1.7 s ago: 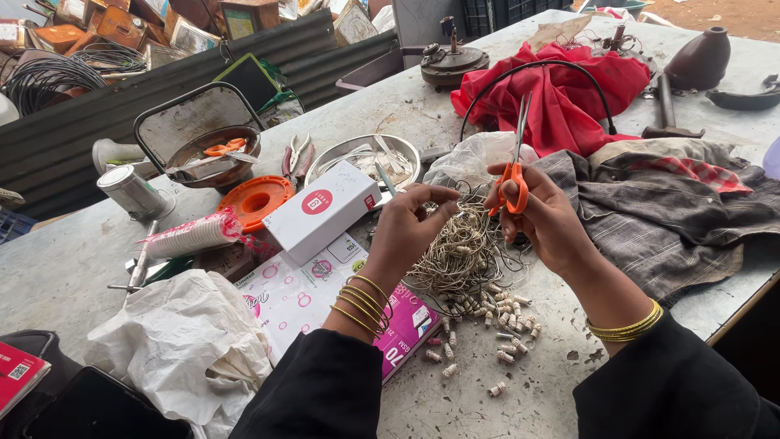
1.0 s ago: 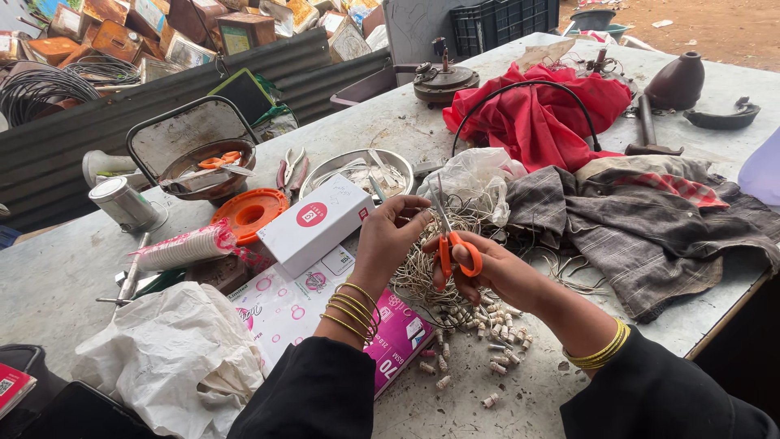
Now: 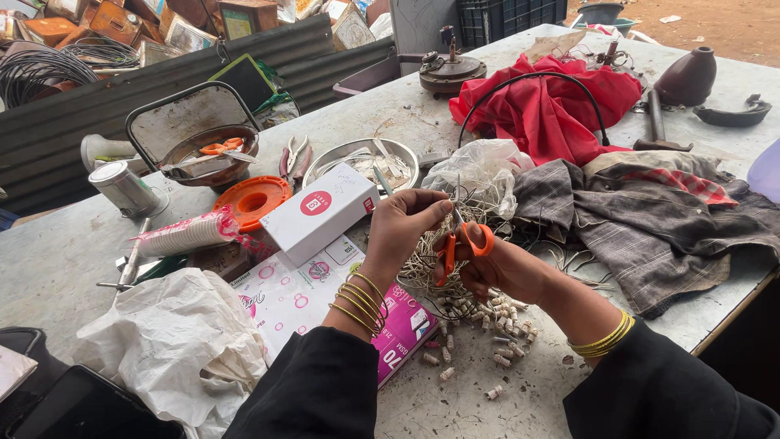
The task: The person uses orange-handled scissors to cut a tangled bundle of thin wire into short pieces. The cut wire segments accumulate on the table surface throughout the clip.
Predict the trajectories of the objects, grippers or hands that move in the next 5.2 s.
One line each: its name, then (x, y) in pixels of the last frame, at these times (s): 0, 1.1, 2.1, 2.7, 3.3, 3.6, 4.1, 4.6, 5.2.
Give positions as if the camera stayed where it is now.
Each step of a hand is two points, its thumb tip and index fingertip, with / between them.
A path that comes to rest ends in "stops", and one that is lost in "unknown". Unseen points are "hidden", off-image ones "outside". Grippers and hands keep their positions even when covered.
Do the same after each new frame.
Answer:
orange-handled scissors: (461, 234) (471, 212) (450, 233) (432, 266) (460, 230) (448, 241) (448, 244) (451, 234) (453, 238)
tangled bundle of thin wire: (446, 241) (446, 241) (451, 259) (458, 227) (463, 214) (476, 217) stops
left hand: (446, 205)/(445, 198) (406, 232)/(412, 221) (436, 234)/(435, 211) (417, 203)/(419, 197) (404, 185)/(413, 170) (412, 188)/(413, 178) (425, 196)/(425, 185) (434, 200)/(438, 194) (433, 198)/(439, 193)
right hand: (476, 219)/(436, 250) (478, 216)/(442, 218) (439, 254)/(436, 234) (420, 288)/(418, 253) (443, 248)/(443, 228) (450, 253)/(431, 255) (453, 240)/(427, 261) (453, 234)/(433, 243) (457, 237)/(438, 249)

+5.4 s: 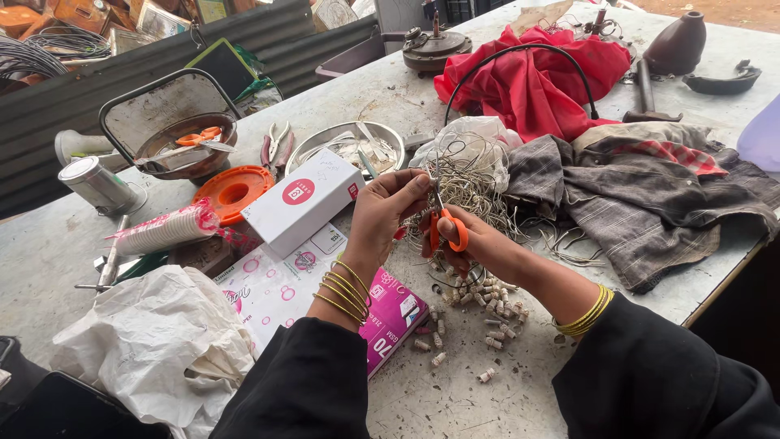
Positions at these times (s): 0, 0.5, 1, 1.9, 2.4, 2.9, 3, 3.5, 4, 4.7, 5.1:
orange-handled scissors: (442, 215) (435, 215) (528, 150) (506, 167) (513, 165) (491, 173) (494, 171) (463, 190) (474, 178) (456, 196) (449, 201)
tangled bundle of thin wire: (463, 195) (463, 195) (463, 195) (446, 213) (441, 205) (445, 211) (448, 212) (439, 221) stops
short thin wire piece: hidden hidden hidden hidden hidden hidden hidden (435, 192) (420, 185) (428, 188) (421, 182)
left hand: (420, 179)/(426, 175) (409, 176)/(414, 172) (391, 184)/(395, 175) (460, 235)/(470, 213) (458, 232)/(468, 219) (456, 230)/(462, 217) (456, 225)/(457, 214) (426, 188)/(420, 186) (411, 180)/(402, 177) (420, 192)/(427, 181) (413, 187)/(414, 178)
right hand: (441, 217)/(426, 228) (426, 229)/(423, 232) (542, 157)/(494, 161) (499, 177)/(473, 164) (525, 183)/(468, 166) (486, 188)/(461, 168) (490, 179)/(466, 162) (438, 213)/(450, 184) (447, 207)/(457, 178) (445, 228)/(462, 183) (439, 242)/(459, 187)

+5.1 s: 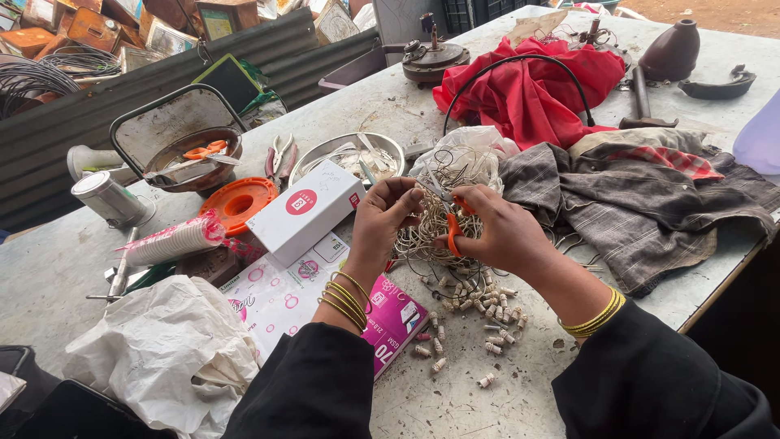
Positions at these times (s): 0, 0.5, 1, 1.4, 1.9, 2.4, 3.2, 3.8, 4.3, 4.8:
orange-handled scissors: (450, 206) (446, 223) (446, 222) (446, 220) (447, 220) (447, 219) (469, 199) (451, 213) (457, 219) (440, 234)
left hand: (414, 193)/(415, 184) (417, 196)/(423, 188) (416, 194)/(418, 188) (413, 192)/(414, 183) (421, 196)/(423, 187) (416, 194)/(418, 181) (417, 194)/(422, 179) (420, 192)/(424, 188) (400, 185)/(400, 180) (411, 190)/(412, 179)
right hand: (440, 247)/(459, 192) (432, 261)/(447, 205) (428, 255)/(446, 212) (427, 251)/(447, 216) (425, 254)/(449, 217) (426, 246)/(453, 225) (441, 229)/(451, 186) (436, 235)/(442, 211) (439, 241)/(441, 227) (447, 224)/(425, 260)

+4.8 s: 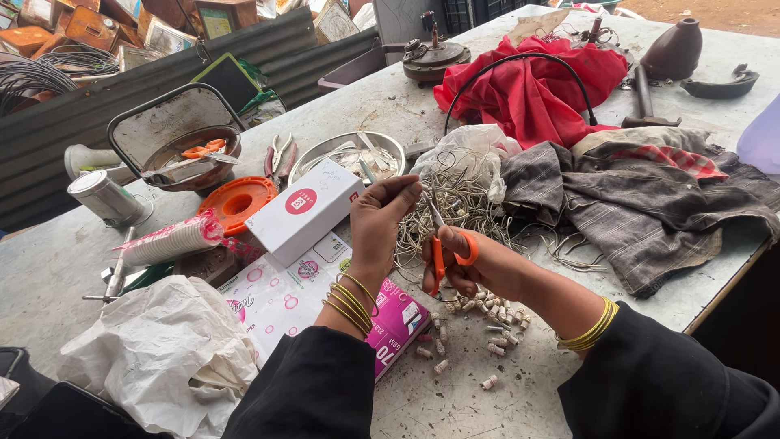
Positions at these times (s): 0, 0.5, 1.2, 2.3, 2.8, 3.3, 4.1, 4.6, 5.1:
orange-handled scissors: (444, 233) (449, 225) (517, 170) (496, 184) (465, 206) (469, 206) (470, 197) (465, 204) (452, 221)
short curled wire piece: hidden hidden hidden hidden (428, 195) (443, 202) (435, 201) (433, 191) (421, 193)
left hand: (414, 189)/(415, 177) (428, 194)/(429, 184) (413, 194)/(413, 184) (453, 231)/(450, 225) (418, 192)/(425, 186) (447, 210)/(446, 196) (432, 199)/(441, 188) (429, 193)/(431, 188) (426, 196)/(416, 183)
right hand: (451, 222)/(428, 260) (456, 221)/(435, 249) (524, 159)/(491, 176) (493, 185)/(462, 184) (441, 229)/(440, 199) (446, 236)/(446, 196) (446, 233)/(454, 184) (443, 242)/(444, 192) (434, 261)/(435, 211)

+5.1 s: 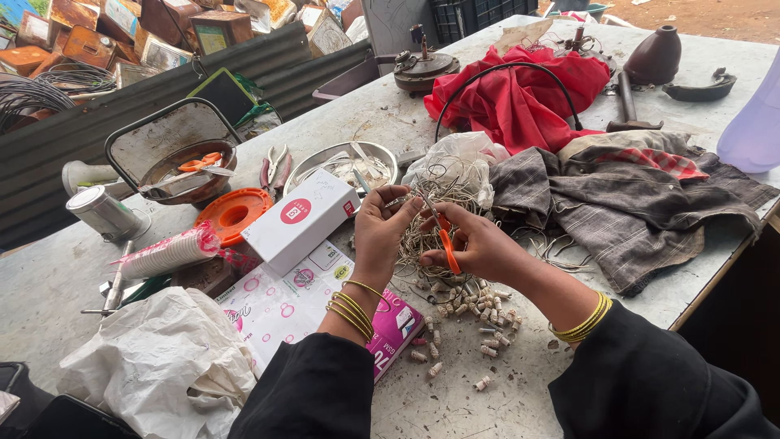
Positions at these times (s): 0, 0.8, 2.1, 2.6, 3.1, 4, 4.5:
orange-handled scissors: (440, 226) (447, 211) (446, 225) (445, 227) (446, 225) (444, 225) (457, 209)
right hand: (424, 265)/(424, 216) (430, 256)/(451, 195) (424, 266)/(445, 216) (423, 260)/(450, 231) (426, 254)/(448, 226) (419, 262)/(449, 230) (433, 233)/(438, 223)

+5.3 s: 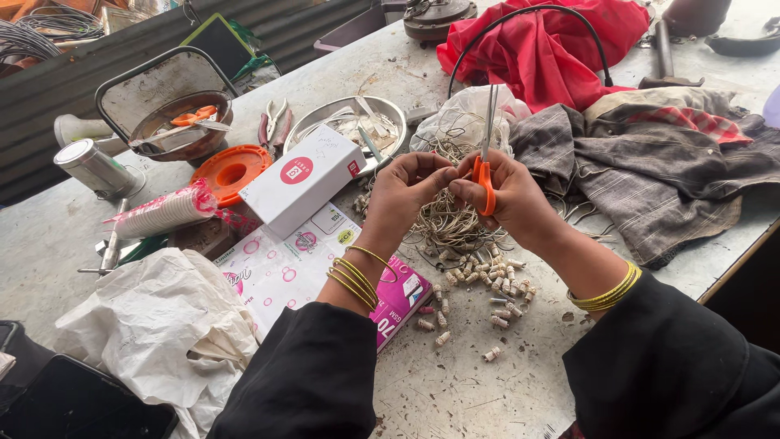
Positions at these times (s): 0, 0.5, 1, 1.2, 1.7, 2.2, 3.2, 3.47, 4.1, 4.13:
orange-handled scissors: (484, 163) (494, 157) (513, 149) (459, 200) (456, 204) (463, 195) (459, 196) (459, 193) (492, 159) (499, 153)
short curled wire piece: (456, 176) (455, 168) (418, 146) (427, 143) (444, 151) (455, 154) (451, 154) (450, 156) (384, 151) (381, 151)
left hand: (447, 171)/(445, 163) (438, 162)/(442, 156) (419, 153)/(417, 143) (423, 154)/(421, 138) (435, 160)/(434, 148) (446, 159)/(446, 151) (444, 161)/(446, 149) (445, 161)/(446, 151) (389, 151)/(392, 139) (388, 151)/(392, 138)
right hand: (459, 187)/(462, 177) (467, 178)/(474, 167) (477, 169)/(487, 157) (438, 229)/(440, 220) (448, 210)/(440, 228) (463, 193)/(438, 219) (446, 200)/(441, 212) (439, 203)/(443, 211) (468, 166)/(463, 169) (472, 161)/(468, 164)

